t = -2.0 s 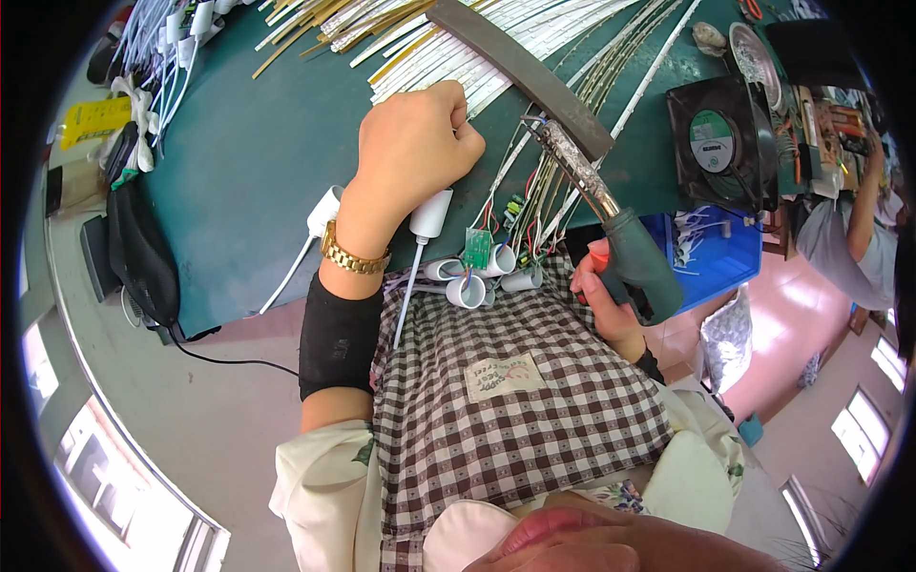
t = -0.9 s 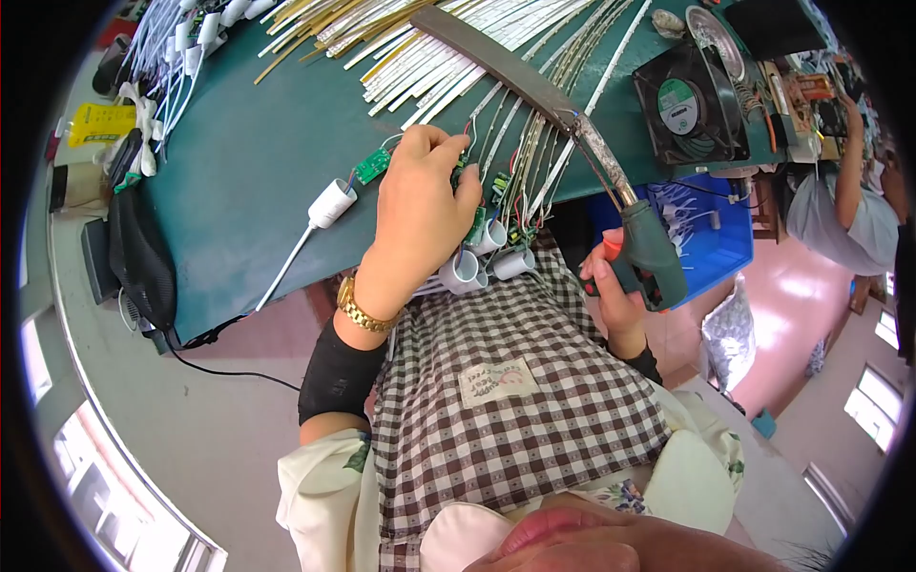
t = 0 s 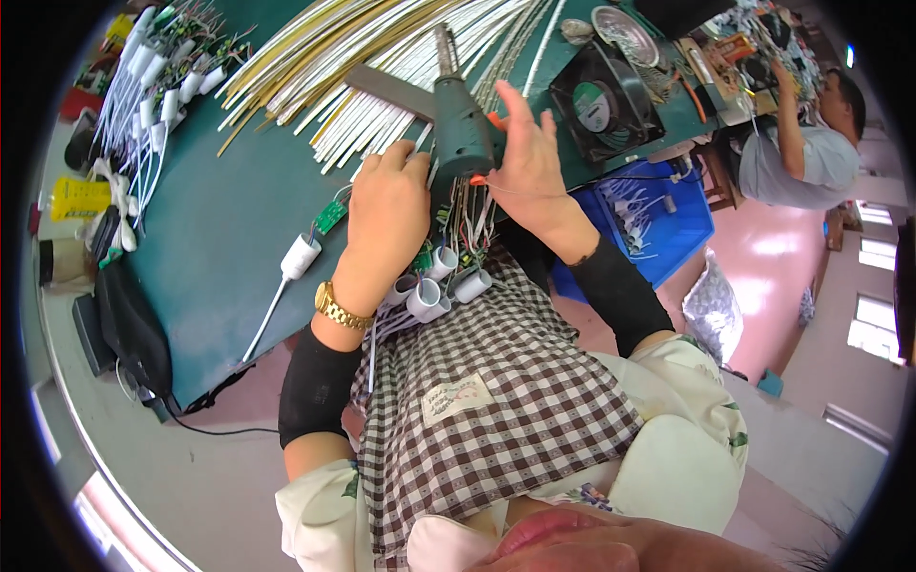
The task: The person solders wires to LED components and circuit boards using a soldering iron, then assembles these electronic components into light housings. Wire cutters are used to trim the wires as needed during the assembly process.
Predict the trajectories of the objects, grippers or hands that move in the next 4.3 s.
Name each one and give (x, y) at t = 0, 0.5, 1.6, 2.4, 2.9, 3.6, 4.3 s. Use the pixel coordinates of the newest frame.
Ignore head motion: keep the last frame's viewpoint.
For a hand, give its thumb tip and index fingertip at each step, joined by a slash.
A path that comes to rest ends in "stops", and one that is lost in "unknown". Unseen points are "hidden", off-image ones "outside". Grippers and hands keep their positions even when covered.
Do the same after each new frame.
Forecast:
green soldering gun: (458, 112) (465, 104) (577, 145) (580, 180) (572, 193) (566, 196) (566, 202)
white socket with circuit board: (302, 255) (302, 255) (364, 273) (384, 304) (374, 306) stops
left hand: (417, 184)/(424, 158) (468, 204)/(474, 185) (396, 249)/(397, 215) (410, 199)/(419, 171) (384, 185)/(400, 168) (406, 180)/(405, 177) (401, 198)/(409, 181)
right hand: (476, 162)/(502, 87) (489, 152)/(505, 94) (531, 193)/(543, 180) (533, 224)/(542, 195) (530, 234)/(536, 216) (525, 239)/(531, 226) (530, 246)/(536, 220)

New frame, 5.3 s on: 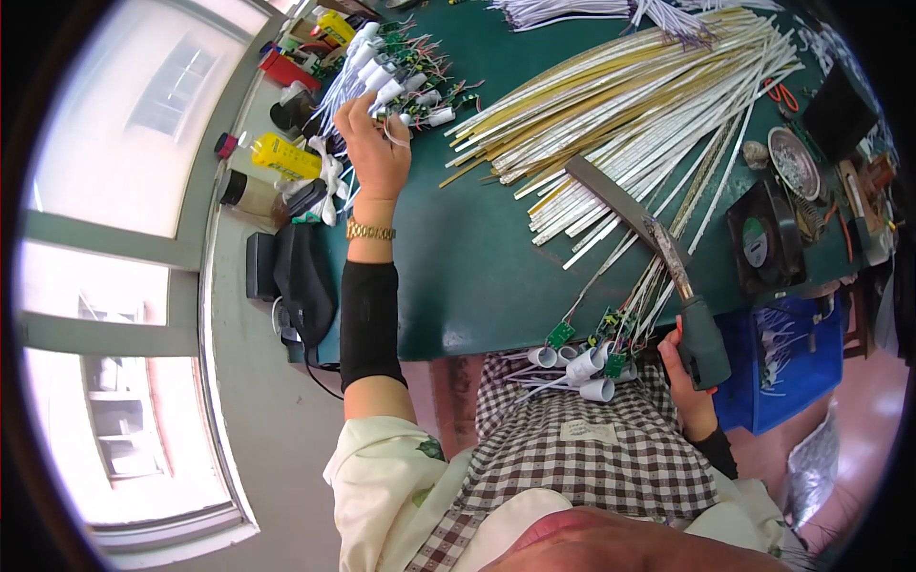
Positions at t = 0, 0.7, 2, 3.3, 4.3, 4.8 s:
green soldering gun: (694, 309) (662, 268) (679, 262) (702, 265) (676, 343) (664, 353)
white socket with circuit board: (384, 126) (555, 333) (572, 336) (582, 341) (538, 288) (541, 289)
left hand: (401, 121)/(392, 102) (596, 330)/(596, 323) (618, 334)/(613, 326) (630, 321)/(631, 314) (576, 268)/(573, 266) (577, 271)/(573, 269)
right hand: (665, 348)/(673, 329) (615, 345)/(629, 296) (638, 334)/(656, 283) (647, 314)/(677, 271) (661, 393)/(659, 350) (646, 406)/(647, 379)

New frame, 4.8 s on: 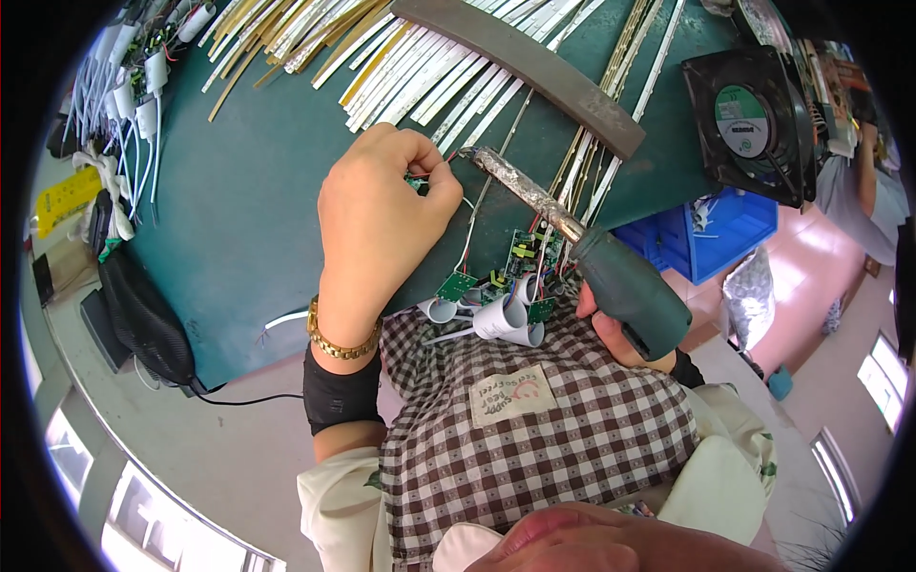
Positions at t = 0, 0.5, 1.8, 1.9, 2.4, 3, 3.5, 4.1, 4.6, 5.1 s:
green soldering gun: (593, 250) (673, 255) (658, 255) (654, 250) (583, 230) (626, 223) (656, 225) (670, 224) (656, 226) (585, 232)
white socket with circuit board: (386, 222) (388, 218) (383, 215) (380, 213) (377, 218) (370, 245) (366, 249) (353, 259) (362, 255) (367, 249)
left hand: (436, 173)/(429, 172) (436, 169)/(432, 169) (439, 159)/(437, 157) (439, 159)/(436, 158) (437, 161)/(427, 157) (439, 163)/(429, 159) (436, 159)/(427, 157) (430, 182)/(435, 166) (430, 165)/(420, 156) (432, 159)/(425, 152)
right hand: (580, 323)/(575, 292) (611, 321)/(617, 256) (617, 311)/(618, 258) (613, 311)/(613, 258) (575, 303)/(575, 268) (605, 290)/(603, 256) (624, 291)/(621, 244) (633, 286)/(632, 239) (616, 283)/(619, 242) (575, 298)/(574, 266)

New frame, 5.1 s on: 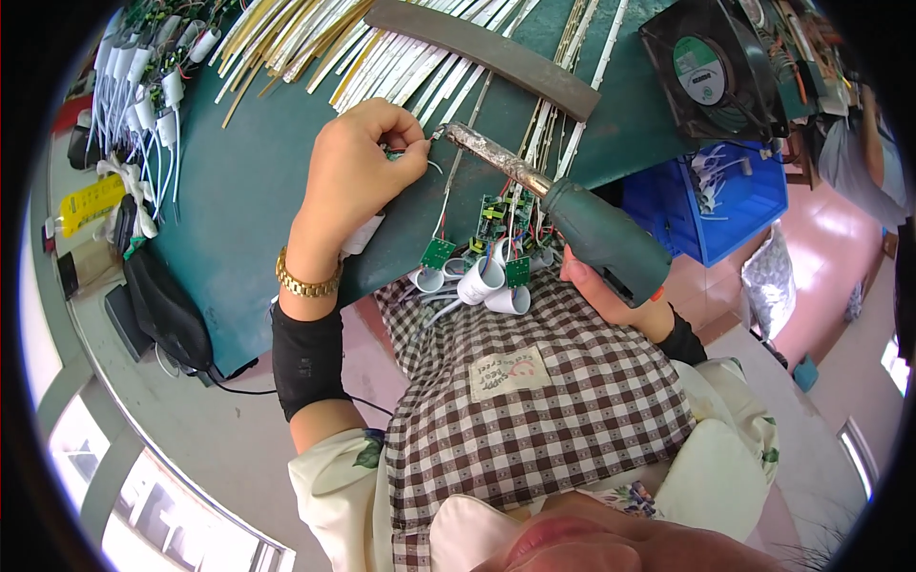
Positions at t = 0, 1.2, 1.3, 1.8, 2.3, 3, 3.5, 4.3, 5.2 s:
green soldering gun: (568, 204) (619, 197) (622, 197) (608, 201) (626, 202) (612, 202) (590, 200) (593, 200) (598, 196)
white socket with circuit board: (364, 232) (370, 222) (370, 221) (357, 227) (352, 232) (359, 217) (367, 223) (386, 227) (388, 222)
right hand: (564, 271)/(559, 238) (588, 263)/(585, 226) (586, 263)/(585, 235) (583, 264)/(584, 238) (597, 266)/(594, 218) (595, 261)/(589, 218) (580, 260)/(568, 219) (578, 256)/(571, 230) (580, 258)/(571, 217)

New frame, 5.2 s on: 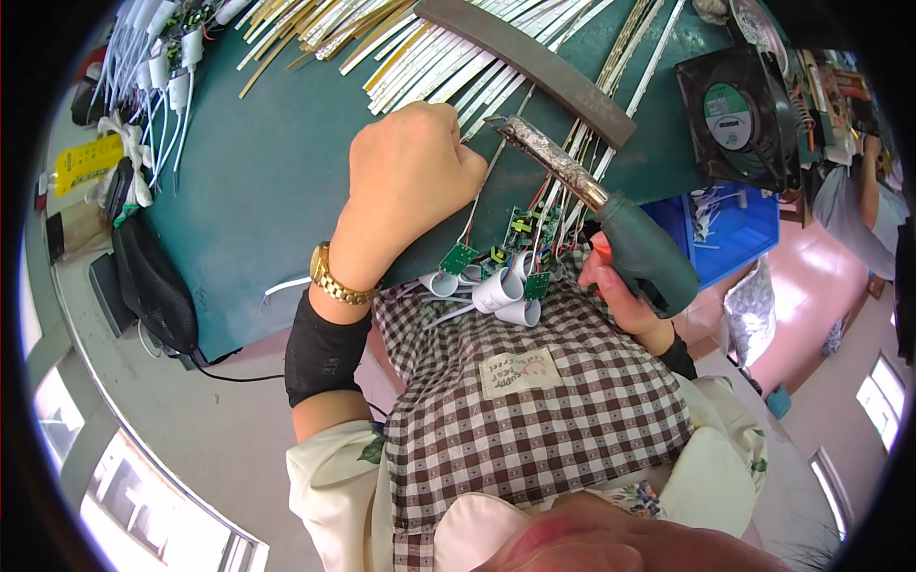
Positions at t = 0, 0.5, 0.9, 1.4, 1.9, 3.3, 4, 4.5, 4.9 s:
green soldering gun: (617, 217) (624, 218) (630, 224) (637, 218) (647, 215) (628, 188) (648, 187) (662, 200) (639, 204)
white socket with circuit board: (401, 217) (399, 217) (395, 216) (377, 210) (424, 267) (439, 291) stops
white socket with circuit board: hidden hidden hidden hidden hidden (189, 81) (326, 232) (306, 235) (368, 210)
thin white LED strip: (555, 43) (555, 43) (555, 43) (555, 43) (580, 51) hidden hidden hidden hidden
left hand: (455, 151)/(443, 151) (454, 147)/(440, 147) (448, 143)/(432, 145) (435, 142)/(427, 135) (476, 187)/(483, 171) (216, 96)/(207, 94) (272, 251)/(261, 230) (406, 224)/(401, 205) (455, 177)/(450, 170)
right hand: (593, 275)/(589, 235) (596, 274)/(598, 240) (600, 277)/(602, 245) (607, 272)/(610, 237) (615, 266)/(617, 233) (606, 245)/(605, 214) (617, 240)/(615, 210) (628, 251)/(628, 216) (605, 253)/(608, 217)

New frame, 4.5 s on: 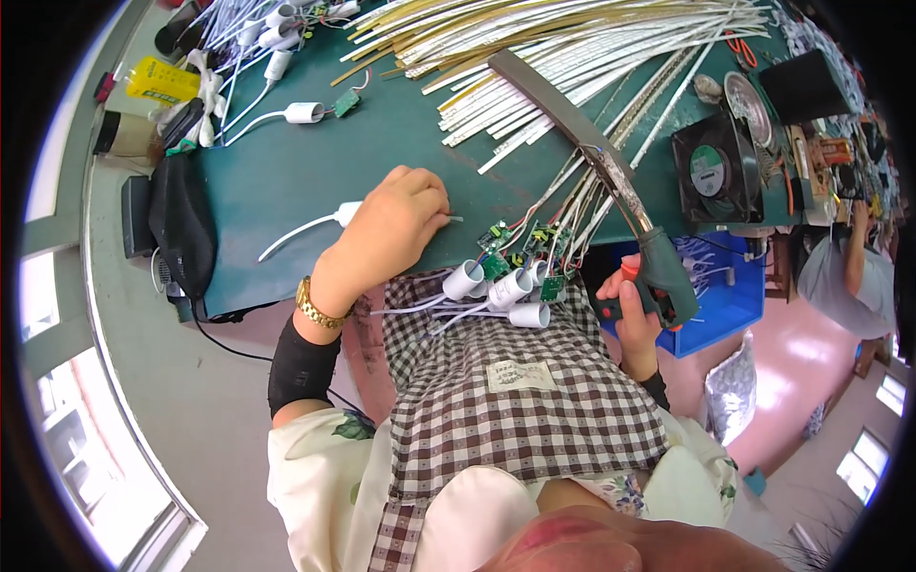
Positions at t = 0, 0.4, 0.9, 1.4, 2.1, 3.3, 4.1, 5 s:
green soldering gun: (653, 243) (634, 247) (607, 246) (601, 275) (579, 276) (574, 259) (615, 258) (585, 264)
white socket with circuit board: (358, 214) (419, 206) (410, 210) (403, 219) (406, 218) hidden (409, 212) (409, 210)
left hand: (444, 229)/(444, 211) (493, 198)/(490, 192) (468, 175)/(464, 176) (455, 192)/(450, 188) (459, 192)/(452, 191) unknown
right hand: (621, 284)/(624, 256) (602, 286)/(607, 256) (586, 291)/(586, 258) (579, 315)/(578, 279) (563, 324)/(564, 296) (563, 312)/(563, 281) (586, 299)/(587, 276) (569, 312)/(569, 282)

